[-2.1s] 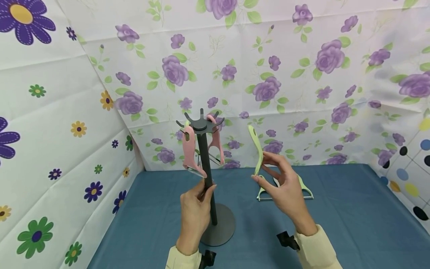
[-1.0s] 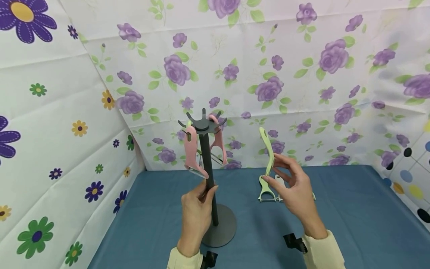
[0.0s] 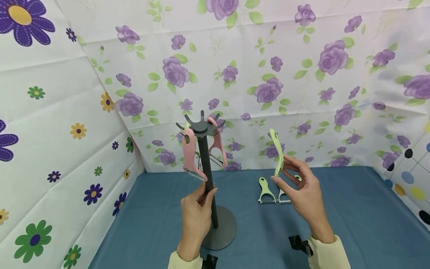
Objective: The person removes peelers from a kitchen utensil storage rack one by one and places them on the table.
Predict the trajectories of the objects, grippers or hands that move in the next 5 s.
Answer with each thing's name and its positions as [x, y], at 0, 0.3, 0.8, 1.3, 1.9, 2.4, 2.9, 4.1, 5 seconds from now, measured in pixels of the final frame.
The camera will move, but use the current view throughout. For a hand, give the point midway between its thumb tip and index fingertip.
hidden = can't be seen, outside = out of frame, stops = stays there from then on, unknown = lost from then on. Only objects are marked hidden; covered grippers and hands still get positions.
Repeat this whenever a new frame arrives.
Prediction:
light green peeler: [280, 153] [282, 154] [285, 155] [290, 154] [294, 155] [301, 154] [309, 153] [318, 157] [322, 160]
right hand: [274, 166] [276, 167] [280, 168] [284, 167] [287, 167] [293, 167] [301, 167] [310, 168] [315, 169]

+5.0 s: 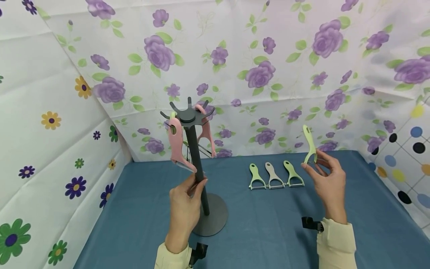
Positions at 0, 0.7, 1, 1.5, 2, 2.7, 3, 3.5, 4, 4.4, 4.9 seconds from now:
light green peeler: [312, 146] [315, 148] [316, 148] [316, 150] [315, 153] [315, 156] [314, 157] [313, 159] [313, 162] [313, 164] [314, 166]
right hand: [305, 155] [309, 156] [310, 157] [311, 159] [312, 162] [311, 165] [311, 166] [311, 168] [312, 171] [312, 172] [313, 175]

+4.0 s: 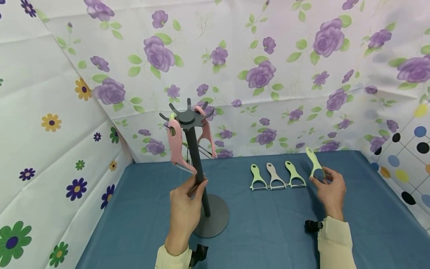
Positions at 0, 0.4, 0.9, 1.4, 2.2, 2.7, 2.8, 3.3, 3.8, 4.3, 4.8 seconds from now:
light green peeler: [315, 163] [315, 165] [315, 167] [317, 169] [316, 172] [314, 173] [313, 173] [310, 171] stops

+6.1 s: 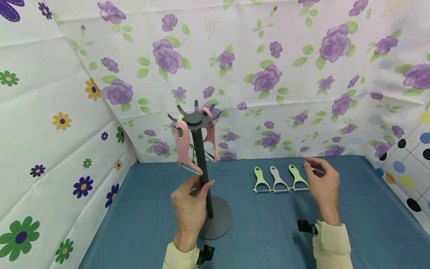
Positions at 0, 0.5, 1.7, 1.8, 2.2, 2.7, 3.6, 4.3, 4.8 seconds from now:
pink peeler: [210, 134] [210, 134] [210, 134] [210, 134] [210, 134] [210, 134] [229, 144] [227, 142] [235, 136]
right hand: [300, 159] [293, 157] [260, 171] [258, 171] [246, 168] [230, 160] [215, 154] [215, 153] [222, 150]

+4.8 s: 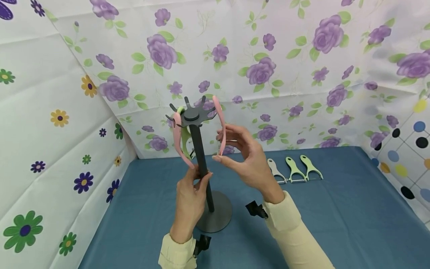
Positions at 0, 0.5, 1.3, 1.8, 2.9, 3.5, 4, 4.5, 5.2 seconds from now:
pink peeler: [223, 126] [237, 127] [255, 132] [264, 137] [280, 140] [296, 137] [302, 137] [311, 135] [315, 136]
right hand: [217, 142] [231, 144] [248, 147] [257, 151] [273, 153] [286, 151] [292, 150] [300, 148] [304, 148]

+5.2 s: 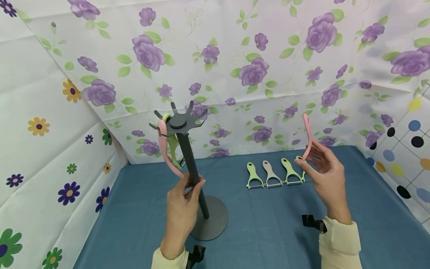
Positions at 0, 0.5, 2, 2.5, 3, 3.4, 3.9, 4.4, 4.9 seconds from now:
pink peeler: [310, 137] [315, 138] [315, 140] [319, 141] [322, 142] [324, 142] [329, 144] stops
right hand: [299, 150] [304, 150] [305, 152] [308, 153] [311, 153] [313, 153] [317, 154] [320, 155] [321, 156]

